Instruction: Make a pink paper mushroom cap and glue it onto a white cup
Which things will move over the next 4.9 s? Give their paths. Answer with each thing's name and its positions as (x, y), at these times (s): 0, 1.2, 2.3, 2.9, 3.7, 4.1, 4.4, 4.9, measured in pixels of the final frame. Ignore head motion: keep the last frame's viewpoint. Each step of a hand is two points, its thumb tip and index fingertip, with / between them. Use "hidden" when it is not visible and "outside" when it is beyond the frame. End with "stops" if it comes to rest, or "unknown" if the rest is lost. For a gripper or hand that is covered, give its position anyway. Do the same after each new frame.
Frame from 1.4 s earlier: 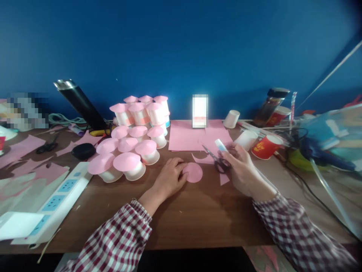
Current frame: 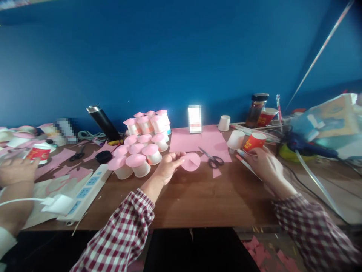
pink paper circle cap: (191, 162) (197, 148) stops
left hand: (187, 159)/(186, 155) (196, 151)/(197, 152) (196, 152)/(197, 155) (196, 152)/(198, 154) (196, 152)/(198, 154) (196, 151)/(199, 154) (197, 151)/(199, 152) (200, 155)/(200, 152)
right hand: (243, 154)/(248, 153) (201, 149)/(204, 153) (202, 151)/(205, 155) (202, 150)/(207, 156) (201, 150)/(206, 156) stops

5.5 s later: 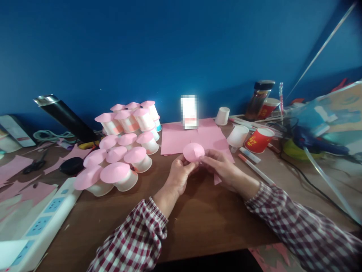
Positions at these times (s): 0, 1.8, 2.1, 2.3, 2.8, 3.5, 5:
pink paper circle cap: (193, 152) (193, 155) (194, 161) (193, 159) (200, 168) (200, 166) (201, 169)
left hand: (201, 161)/(197, 153) (197, 158)/(195, 155) (194, 156)/(190, 148) (192, 155)/(191, 149) (200, 162)/(197, 153) (198, 158)/(199, 160) (198, 159)/(197, 163)

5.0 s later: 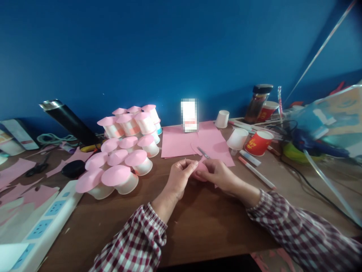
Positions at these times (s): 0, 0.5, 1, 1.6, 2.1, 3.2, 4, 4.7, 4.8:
pink paper circle cap: (201, 172) (198, 168) (187, 163) (188, 164) (188, 164) (183, 163) stops
black-handled scissors: (204, 153) (204, 153) (204, 153) (210, 153) (209, 139) (191, 163) stops
left hand: (198, 162)/(198, 166) (199, 164)/(200, 163) (188, 158)/(189, 157) (187, 157)/(185, 154) (189, 158)/(187, 154) (185, 156)/(182, 152) stops
right hand: (197, 172)/(201, 174) (198, 168)/(200, 169) (213, 154)/(216, 159) (216, 162)/(216, 159) (213, 155)/(209, 151) (199, 173)/(191, 166) stops

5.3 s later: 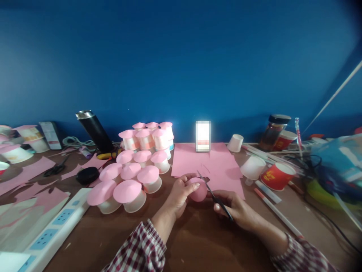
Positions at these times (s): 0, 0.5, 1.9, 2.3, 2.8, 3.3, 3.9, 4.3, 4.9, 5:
pink paper circle cap: (197, 190) (197, 189) (195, 189) (195, 188) (195, 188) (194, 188) (194, 186) (193, 183) (181, 184) (181, 193)
black-handled scissors: (214, 198) (214, 198) (215, 199) (215, 199) (215, 199) (215, 199) (220, 190) (221, 188) (215, 198) (209, 204)
left hand: (202, 182)/(197, 175) (202, 182)/(197, 175) (201, 181)/(195, 174) (200, 181)/(195, 173) (199, 180)/(193, 173) (199, 181)/(193, 173) (196, 177)/(192, 172) (194, 176)/(191, 170) (179, 172)/(176, 168) (179, 181)/(175, 176)
right hand: (213, 208)/(204, 195) (214, 208)/(204, 196) (213, 209)/(205, 199) (213, 208)/(204, 198) (212, 208)/(205, 199) (213, 207)/(205, 199) (215, 194)/(218, 187) (217, 194)/(223, 186) (223, 208)/(217, 192) (221, 217)/(213, 198)

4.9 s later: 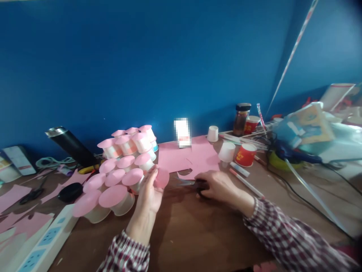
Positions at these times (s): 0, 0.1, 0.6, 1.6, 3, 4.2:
pink paper circle cap: (161, 178) (162, 186) (174, 181) hidden (214, 168) (214, 168)
black-handled scissors: (196, 184) (193, 191) (201, 193) hidden (192, 193) (189, 170)
white paper cup: (227, 151) (227, 151) (227, 151) (227, 151) (164, 208) (180, 196)
left hand: (159, 168)/(156, 166) (160, 176)/(156, 172) (174, 172)/(173, 167) (235, 152)/(227, 140) (162, 217)/(151, 200) (185, 200)/(175, 180)
right hand: (203, 191)/(197, 179) (202, 199)/(195, 185) (207, 209)/(192, 195) (190, 199)/(188, 196) (209, 203)/(198, 200) (234, 170)/(236, 166)

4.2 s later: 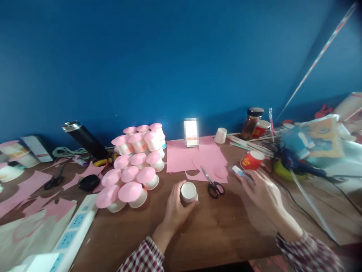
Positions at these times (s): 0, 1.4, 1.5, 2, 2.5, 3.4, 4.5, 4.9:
blue and white glue tube: (242, 173) (205, 197) (205, 197) (205, 197) (210, 192) (206, 190) (205, 194) (206, 190)
right hand: (241, 178)/(243, 173) (201, 198)/(199, 195) (202, 199)/(200, 195) (202, 197)/(201, 195) (208, 192)/(207, 189) (203, 190)/(203, 190) (200, 194)/(201, 195) (203, 191)/(204, 191)

